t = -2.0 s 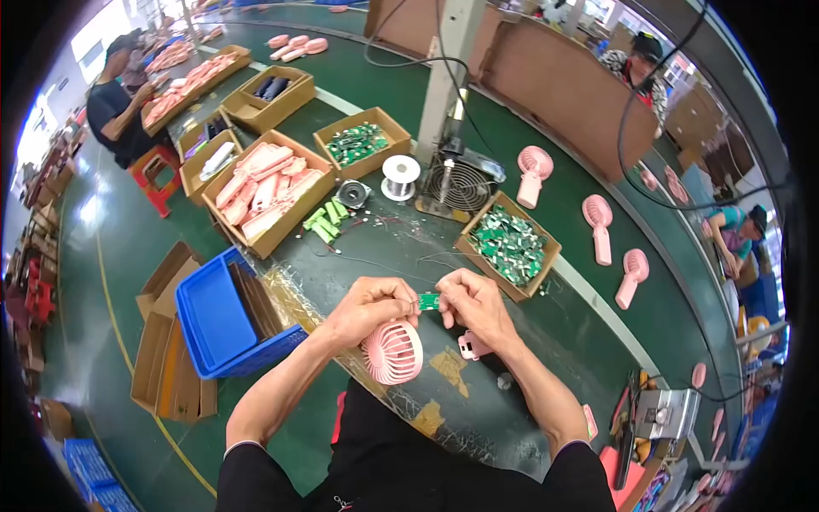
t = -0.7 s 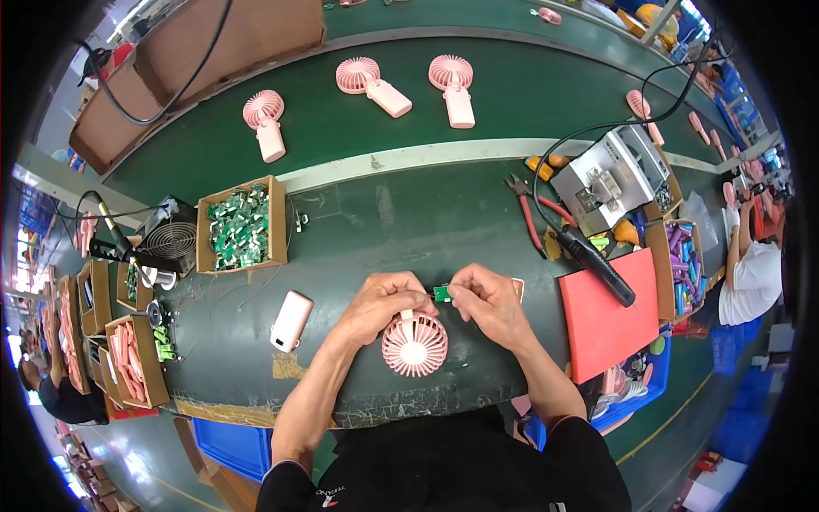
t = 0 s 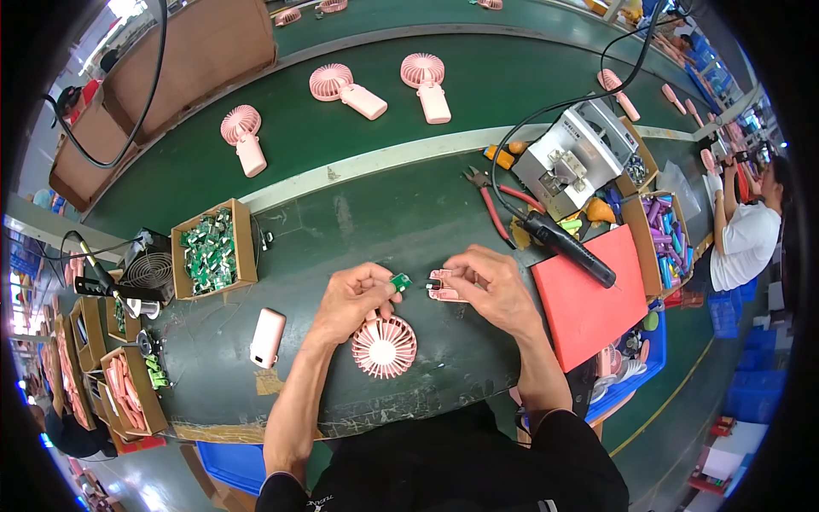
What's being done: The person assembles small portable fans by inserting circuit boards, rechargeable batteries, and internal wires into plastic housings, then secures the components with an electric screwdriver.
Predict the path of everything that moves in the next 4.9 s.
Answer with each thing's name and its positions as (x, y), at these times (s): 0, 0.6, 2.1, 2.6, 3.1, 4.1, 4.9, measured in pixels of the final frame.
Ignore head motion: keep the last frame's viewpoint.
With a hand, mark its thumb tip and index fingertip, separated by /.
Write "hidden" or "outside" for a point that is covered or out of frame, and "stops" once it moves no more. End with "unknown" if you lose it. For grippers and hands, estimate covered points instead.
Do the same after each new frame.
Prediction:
small green circuit board: (399, 282) (397, 286) (393, 292) (392, 293) (393, 294) (391, 296) (380, 293)
pink handle housing with green battery: (448, 285) (432, 290) (427, 316) (426, 312) (426, 315) (422, 317) hidden
left hand: (392, 289)/(397, 286) (392, 292)/(396, 283) (394, 299)/(394, 284) (394, 301)/(396, 285) (394, 303)/(397, 288) (393, 305)/(396, 290) (379, 304)/(384, 290)
right hand: (452, 279)/(453, 270) (431, 289)/(428, 282) (418, 299)/(414, 297) (418, 300)/(416, 294) (421, 300)/(426, 301) (414, 302)/(417, 299) (404, 304)/(409, 299)

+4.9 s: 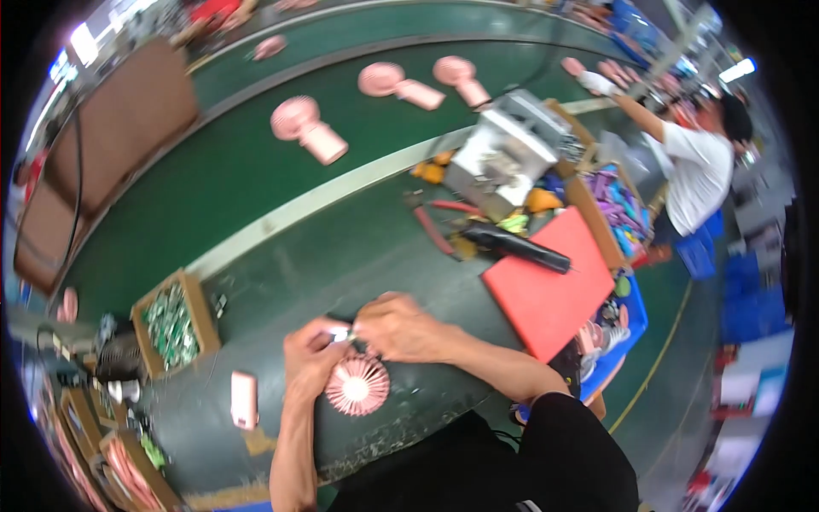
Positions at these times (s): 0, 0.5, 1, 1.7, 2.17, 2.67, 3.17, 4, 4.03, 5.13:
pink fan head: (357, 385) (364, 385) (313, 341) (313, 341) (314, 338) (348, 357) (344, 375) (317, 341) (315, 338) (295, 308)
small green circuit board: (343, 334) (362, 317) (387, 339) (369, 393) (370, 394) (404, 413) (402, 420) (366, 386) (364, 382) (330, 350)
pink handle housing with green battery: hidden hidden (424, 378) (375, 429) (372, 432) (376, 432) (384, 440) (361, 417) (357, 412) (332, 377)
left hand: (345, 345)/(347, 330) (377, 402)/(356, 356) (373, 415)/(350, 391) (381, 418)/(393, 397) (356, 414)/(381, 404) (368, 413)/(385, 405) (374, 419)/(391, 410) (335, 383)/(355, 378) (332, 377)/(352, 374) (302, 343)/(322, 343)
right hand: (368, 340)/(372, 334) (379, 328)/(394, 314) (405, 348)/(406, 352) (394, 411)/(382, 403) (327, 363)/(292, 311) (370, 348)/(335, 312) (369, 368)/(327, 330) (326, 320)/(303, 302) (326, 316)/(308, 294) (357, 299)/(363, 293)

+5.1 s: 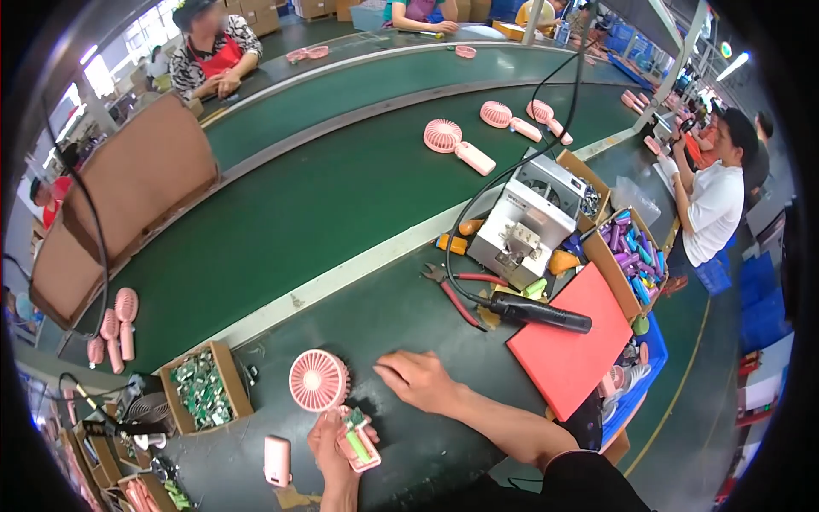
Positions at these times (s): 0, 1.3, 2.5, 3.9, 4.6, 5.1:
pink fan head: (319, 380) (330, 358) (320, 364) (342, 357) stops
small green circuit board: (354, 419) (367, 382) (352, 402) (372, 400) stops
pink handle housing with green battery: (357, 443) (363, 412) (360, 428) (379, 416) (386, 418) (387, 417)
left hand: (327, 413)/(346, 412) (346, 383)/(360, 381) (334, 398)/(348, 387) (377, 406)/(375, 385) (378, 405)/(381, 388) (382, 409)/(383, 388)
right hand: (379, 372)/(384, 366) (385, 339)/(386, 337) (364, 411)/(352, 394) (383, 399)/(380, 390) (382, 397)/(378, 392) (383, 399)/(378, 396)

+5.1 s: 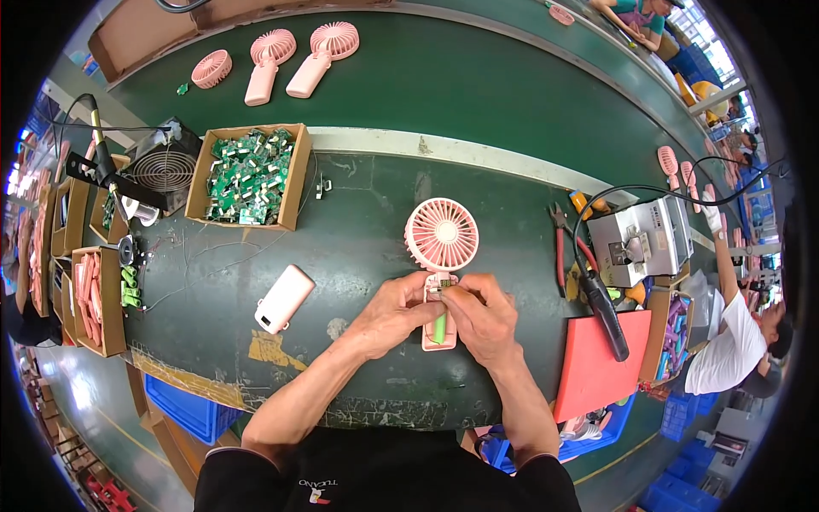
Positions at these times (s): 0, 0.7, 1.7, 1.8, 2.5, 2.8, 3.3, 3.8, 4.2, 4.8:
pink fan head: (442, 234) (443, 237) (448, 237) (449, 236) (450, 241) (441, 238) (421, 227) (419, 225) (419, 226) (401, 221)
pink handle housing with green battery: (439, 319) (437, 321) (438, 322) (438, 323) (434, 326) (438, 324) (437, 313) (438, 313) (436, 314) (425, 274)
left hand: (441, 308)/(453, 287) (430, 310)/(455, 286) (440, 280)/(457, 291) (440, 280)/(456, 292) (446, 282)/(458, 292) (447, 281)/(455, 290) (437, 275)/(448, 279) (438, 273)/(448, 276) (437, 274)/(449, 277) (425, 273)/(433, 266)
right hand: (448, 298)/(451, 292) (450, 306)/(451, 294) (458, 297)/(451, 289) (458, 296)/(452, 289) (460, 299)/(462, 292) (458, 305)/(465, 294) (434, 313)/(443, 304) (440, 301)/(445, 294) (438, 303)/(442, 300) (428, 287)/(447, 290)

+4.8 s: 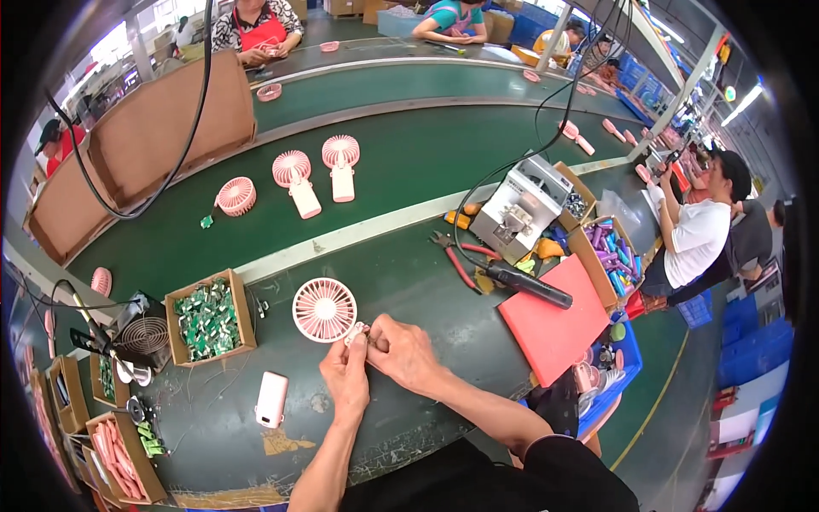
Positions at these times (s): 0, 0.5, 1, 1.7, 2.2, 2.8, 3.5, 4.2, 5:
pink fan head: (324, 310) (340, 300) (339, 306) (347, 306) (369, 312) (364, 309) (365, 310) (360, 311) (357, 316)
pink handle housing with green battery: (360, 338) (387, 356) (388, 360) (389, 357) (397, 366) stops
left hand: (359, 338)/(364, 330) (370, 333)/(380, 326) (367, 337)/(379, 331) (377, 342)/(384, 334) (393, 348)/(398, 345) (390, 349)/(394, 340) stops
right hand: (365, 345)/(380, 341) (387, 356)/(391, 343) (398, 353)/(403, 343) (393, 334)/(395, 337) (404, 340)/(409, 341) stops

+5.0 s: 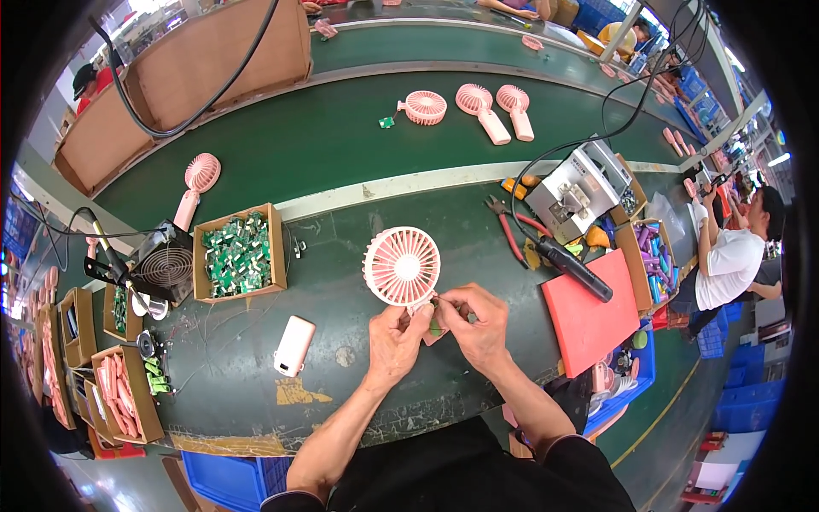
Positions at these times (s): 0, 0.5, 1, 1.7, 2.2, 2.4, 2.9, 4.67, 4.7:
pink fan head: (402, 266) (397, 267) (385, 263) (401, 291) (359, 267) (363, 270) (372, 281) (432, 270) (431, 268)
pink handle housing with green battery: (433, 328) (431, 328) hidden hidden (402, 321) (405, 328) (408, 340) (446, 342) (447, 343)
pink fan head with wired circuit board: (425, 108) (425, 108) (425, 108) (425, 108) (425, 108) (425, 108) (442, 94) (304, 275) (304, 275)
left hand: (428, 309)/(431, 298) (424, 307)/(427, 299) (418, 302)/(419, 291) (423, 313)/(419, 304) (393, 306)/(395, 299) (393, 309)/(401, 300) (397, 316)/(407, 311) (447, 312)/(456, 314) (447, 313)/(456, 315)
right hand: (444, 305)/(446, 299) (442, 306)/(443, 299) (436, 313)/(433, 292) (429, 330)/(424, 297) (448, 238)/(447, 232) (468, 138)/(459, 121) (470, 121)/(468, 119) (448, 283)/(440, 246) (448, 282)/(440, 245)

